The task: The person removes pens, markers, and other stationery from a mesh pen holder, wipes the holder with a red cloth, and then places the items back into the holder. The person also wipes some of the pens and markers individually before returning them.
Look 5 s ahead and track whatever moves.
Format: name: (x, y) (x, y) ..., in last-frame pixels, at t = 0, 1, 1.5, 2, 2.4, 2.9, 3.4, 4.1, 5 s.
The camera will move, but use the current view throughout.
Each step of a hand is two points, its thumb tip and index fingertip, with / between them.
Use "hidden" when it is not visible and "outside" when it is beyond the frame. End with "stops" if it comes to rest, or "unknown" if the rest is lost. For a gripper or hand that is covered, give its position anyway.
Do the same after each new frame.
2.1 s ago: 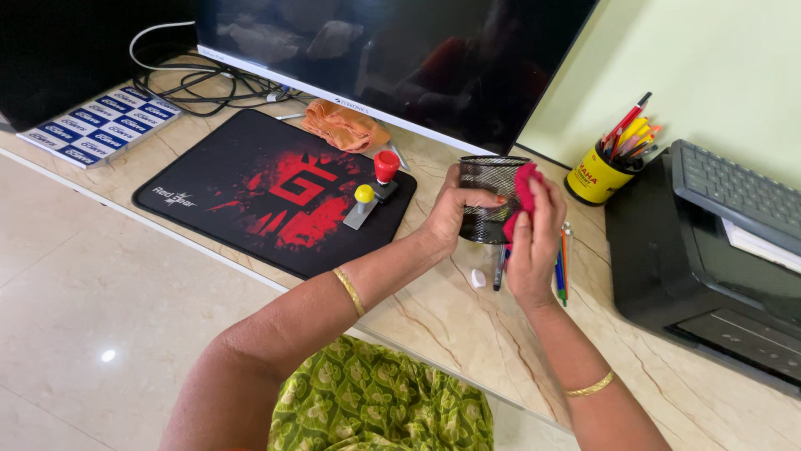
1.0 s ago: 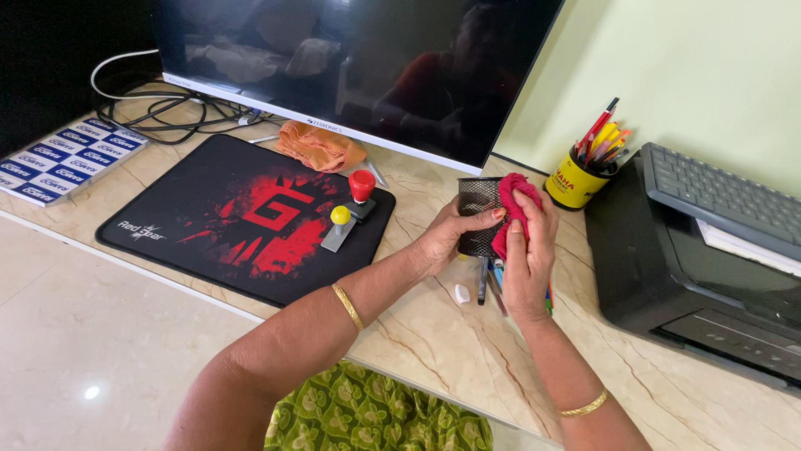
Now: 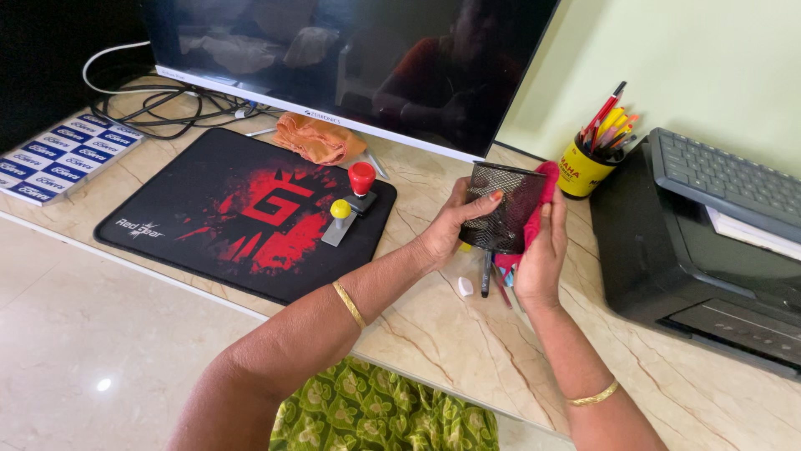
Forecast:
black mesh pen holder: (502, 208) (503, 203) (511, 196) (509, 217) (501, 248) (504, 202) (525, 234) (517, 233) (497, 197)
red cloth: (537, 213) (535, 208) (542, 210) (548, 200) (531, 216) (580, 189) (513, 231) (496, 227) (546, 263)
left hand: (495, 191)/(494, 181) (511, 216)/(497, 182) (503, 197)/(490, 181) (496, 247)/(513, 197) (487, 273)/(512, 227) (489, 241)/(494, 163) (504, 268)/(521, 185) (516, 226)/(501, 184) (495, 196)/(493, 146)
right hand: (545, 205)/(544, 178) (530, 215)/(554, 181) (549, 210)/(563, 178) (568, 193)/(562, 176) (530, 225)/(518, 200) (569, 203)/(580, 185) (518, 226)/(513, 203) (487, 241)/(484, 217) (545, 256)/(536, 239)

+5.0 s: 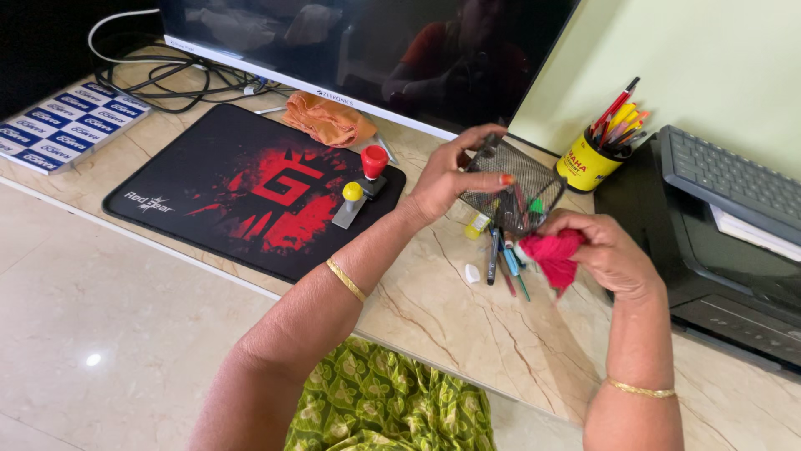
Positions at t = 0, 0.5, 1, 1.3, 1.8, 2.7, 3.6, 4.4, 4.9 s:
black mesh pen holder: (509, 185) (501, 226) (520, 177) (533, 181) (512, 185) (516, 207) (497, 179) (490, 170) (493, 185)
red cloth: (553, 254) (516, 213) (568, 184) (567, 204) (545, 182) (543, 227) (476, 215) (487, 219) (505, 239)
left hand: (508, 185)/(507, 133) (512, 180)/(507, 170) (470, 143)/(510, 165) (496, 165)/(508, 159) (517, 182)/(507, 163) (508, 195)/(516, 180) (477, 149)/(504, 167) (470, 136)/(497, 149) (497, 167)/(478, 167)
right hand: (553, 248)/(545, 230) (526, 228)/(522, 201) (543, 224)/(570, 151) (571, 187)/(574, 152) (538, 202)/(552, 166) (562, 193)/(546, 172) (471, 236)/(463, 212) (495, 237)/(484, 225) (512, 238)/(515, 232)

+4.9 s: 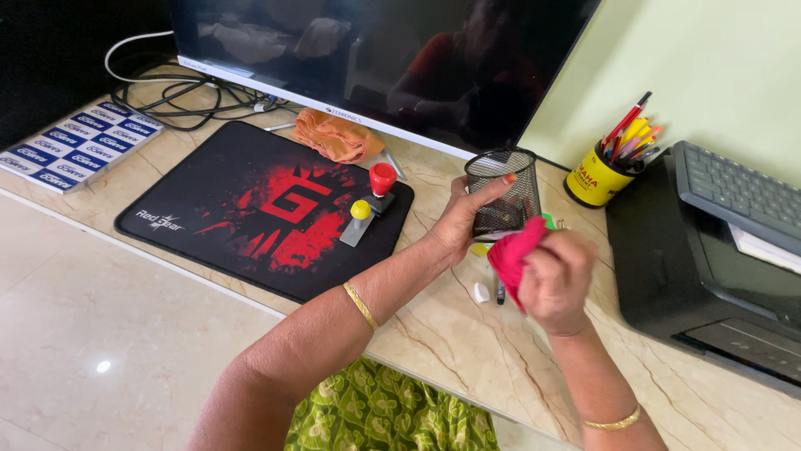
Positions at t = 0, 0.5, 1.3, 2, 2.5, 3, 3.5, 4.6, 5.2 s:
black mesh pen holder: (503, 195) (534, 203) (526, 209) (519, 216) (534, 255) (528, 238) (523, 214) stops
red cloth: (516, 253) (560, 241) (551, 233) (544, 242) (545, 227) (561, 217) (596, 221) (555, 226) (553, 229)
left hand: (507, 179)/(487, 176) (520, 212)/(508, 189) (525, 205)/(513, 180) (532, 227)/(519, 183) (518, 293)/(545, 211) (511, 275)/(540, 192) (542, 241)/(519, 187) (527, 215)/(521, 183) (528, 234)/(524, 186)
right hand: (522, 252)/(526, 246) (582, 211)/(584, 178) (565, 215)/(581, 182) (563, 220)/(572, 187) (541, 241)/(541, 214) (559, 214)/(564, 201) (638, 201)/(622, 175) (562, 217)/(560, 186) (570, 214)/(561, 185)

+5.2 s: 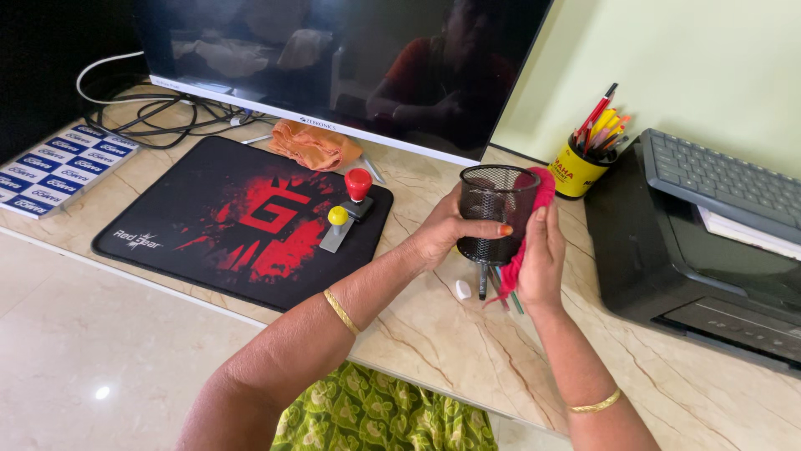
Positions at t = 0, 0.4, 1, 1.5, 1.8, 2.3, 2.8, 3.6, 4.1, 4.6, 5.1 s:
black mesh pen holder: (496, 214) (503, 224) (493, 220) (483, 199) (477, 205) (469, 201) (487, 212) (471, 193) (469, 198) (466, 192) (474, 209)
red cloth: (528, 225) (569, 202) (526, 196) (527, 212) (500, 199) (521, 199) (504, 225) (515, 203) (499, 214) (489, 213) (497, 199)
left hand: (503, 232)/(498, 186) (489, 271)/(498, 199) (488, 257)/(490, 181) (475, 233)/(464, 160) (486, 244)/(461, 172) (476, 211)/(463, 178) (480, 219)/(489, 191) (457, 174)/(463, 175) (453, 174)/(478, 182) (449, 168)/(474, 174) (483, 207)/(474, 186)
right hand: (541, 210)/(533, 182) (580, 190)/(585, 160) (521, 195)/(527, 189) (527, 185)/(514, 187) (500, 207)/(502, 189) (521, 196)/(529, 165) (528, 199)/(506, 186) (511, 215)/(523, 179) (475, 240)/(481, 209) (480, 236)/(485, 211) (500, 202)/(504, 165)

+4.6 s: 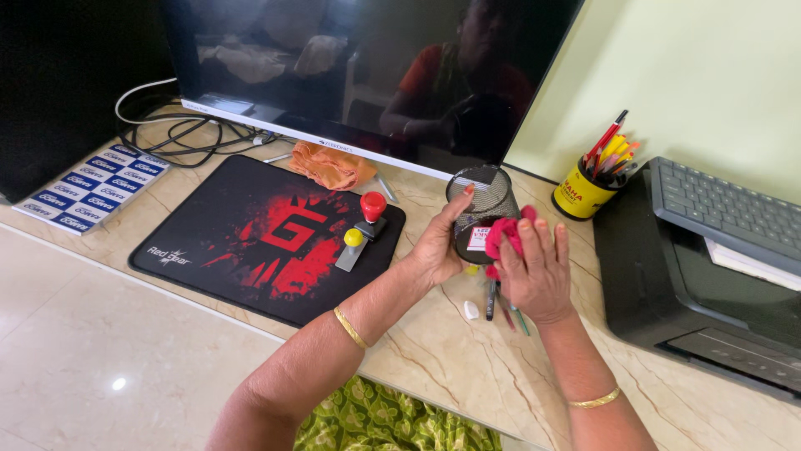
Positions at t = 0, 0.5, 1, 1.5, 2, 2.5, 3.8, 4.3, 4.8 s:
black mesh pen holder: (483, 214) (491, 231) (504, 225) (512, 234) (508, 265) (514, 247) (497, 233) (493, 218) (485, 212)
red cloth: (506, 236) (514, 226) (539, 226) (548, 232) (566, 227) (538, 229) (526, 253) (527, 243) (493, 237)
left hand: (466, 191)/(492, 196) (499, 231)/(490, 207) (501, 229)/(492, 196) (502, 237)/(501, 204) (495, 288)/(520, 241) (499, 280)/(509, 209) (494, 225)/(480, 196) (487, 207)/(489, 194) (466, 188)/(485, 198)
right hand: (496, 257)/(501, 233) (517, 230)/(521, 191) (543, 220)/(556, 189) (567, 217)/(547, 195) (589, 208)/(566, 185) (536, 227)/(537, 217) (550, 225)/(531, 204) (544, 216)/(527, 198) (461, 265)/(455, 239)

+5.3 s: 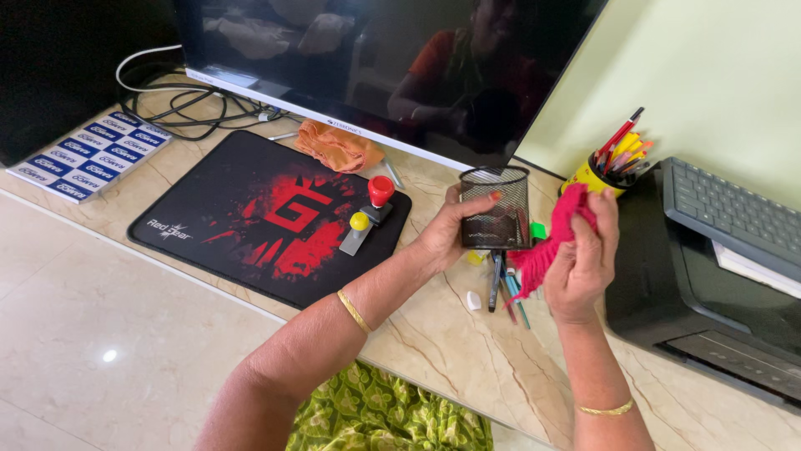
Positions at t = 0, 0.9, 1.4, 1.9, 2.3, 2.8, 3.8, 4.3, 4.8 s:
black mesh pen holder: (494, 208) (509, 216) (514, 259) (521, 251) (518, 256) (514, 249) (508, 226) (500, 220) (497, 205)
red cloth: (554, 238) (534, 230) (553, 244) (542, 245) (540, 234) (538, 229) (531, 255) (533, 232) (511, 224)
left hand: (490, 195)/(481, 185) (516, 227)/(502, 184) (498, 252)/(528, 245) (500, 290)/(518, 203) (503, 289)/(531, 195) (500, 278)/(532, 192) (505, 217)/(506, 192) (503, 210)/(504, 192) (481, 182)/(506, 193)
right hand: (570, 230)/(571, 209) (540, 226)/(554, 197) (547, 233)/(539, 198) (531, 246)/(529, 216) (542, 233)/(541, 213) (541, 228)/(545, 210) (558, 213)/(529, 198) (539, 218)/(527, 204) (491, 246)/(500, 219)

